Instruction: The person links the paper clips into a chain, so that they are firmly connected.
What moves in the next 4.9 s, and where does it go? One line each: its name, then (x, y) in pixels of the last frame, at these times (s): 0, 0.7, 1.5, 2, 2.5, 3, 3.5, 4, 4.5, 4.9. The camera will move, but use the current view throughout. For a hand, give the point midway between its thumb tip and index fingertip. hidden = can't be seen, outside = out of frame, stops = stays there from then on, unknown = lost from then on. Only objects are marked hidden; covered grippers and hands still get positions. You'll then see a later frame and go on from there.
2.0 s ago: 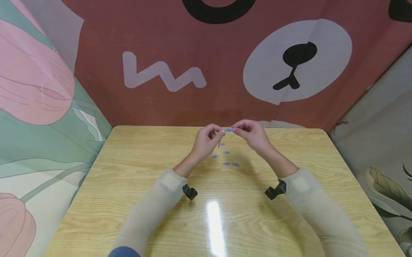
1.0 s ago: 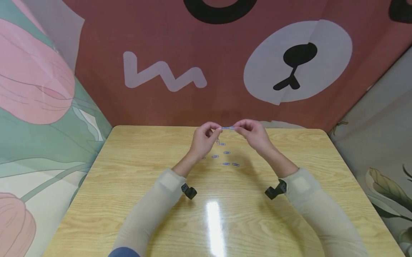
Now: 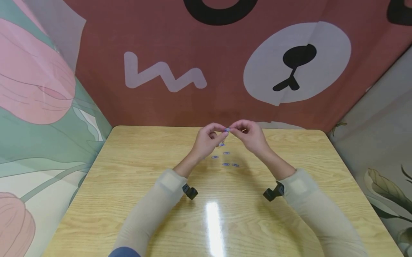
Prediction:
right hand: (231, 129) (230, 130) (240, 153) (239, 163) (237, 166) (237, 165) (238, 166) (238, 166) (239, 165) (238, 158)

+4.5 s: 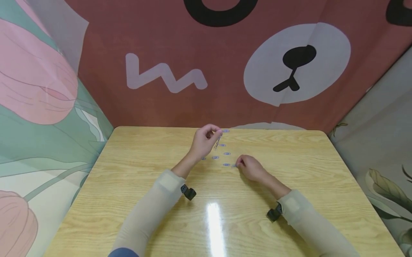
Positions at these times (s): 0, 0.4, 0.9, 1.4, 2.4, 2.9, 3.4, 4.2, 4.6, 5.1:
blue paper clip chain: (218, 141) (218, 142) (217, 142) (218, 142) (219, 140) (219, 140) (230, 137) (225, 132) (211, 143) (209, 143)
blue paper clip: (234, 166) (236, 158) (239, 144) (234, 132) (231, 132) (232, 129) (230, 129) (227, 131) (222, 131) (217, 133)
left hand: (223, 133) (223, 133) (222, 132) (223, 133) (224, 133) (223, 133) (228, 133) (225, 132) (220, 132) (215, 134)
right hand: (239, 165) (238, 158) (242, 143) (237, 131) (234, 130) (236, 127) (234, 127) (230, 130) (231, 129) (231, 142)

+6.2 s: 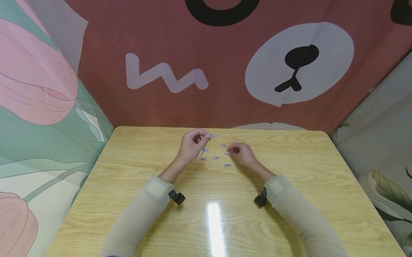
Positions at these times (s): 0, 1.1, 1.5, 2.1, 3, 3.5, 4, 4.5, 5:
blue paper clip: (228, 154) (228, 154) (230, 153) (235, 145) (229, 135) (223, 135) (222, 135) (225, 134) (225, 131)
right hand: (230, 152) (232, 154) (233, 152) (237, 145) (230, 134) (224, 134) (224, 133) (227, 133) (227, 130)

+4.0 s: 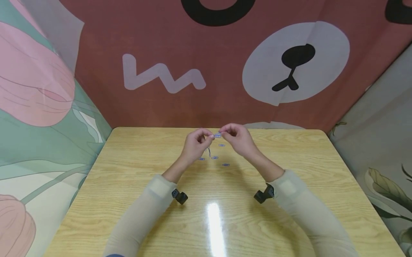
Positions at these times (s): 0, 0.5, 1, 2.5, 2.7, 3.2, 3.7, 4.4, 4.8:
blue paper clip: (219, 134) (222, 134) (222, 130) (217, 134) (216, 134) (213, 134) stops
right hand: (221, 133) (225, 133) (225, 130) (221, 132) (220, 133) (223, 142) (230, 158) (229, 165) (228, 165)

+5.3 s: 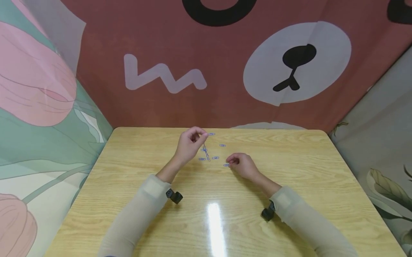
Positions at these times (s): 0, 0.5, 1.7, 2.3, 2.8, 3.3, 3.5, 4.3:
blue paper clip: (227, 165) (227, 165) (230, 156) (231, 143) (224, 139) (219, 135) stops
right hand: (230, 164) (229, 166) (232, 156) (233, 143) (227, 138) (222, 135) (222, 135) (225, 132)

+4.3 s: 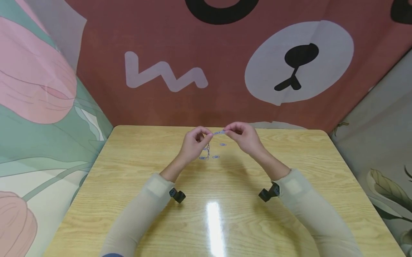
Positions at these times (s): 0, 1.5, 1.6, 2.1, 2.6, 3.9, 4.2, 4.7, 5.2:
blue paper clip: (223, 132) (218, 133) (218, 133) stops
right hand: (226, 132) (222, 134) (221, 134) (221, 133) (227, 134) (225, 143) (225, 144) (225, 144) (227, 138)

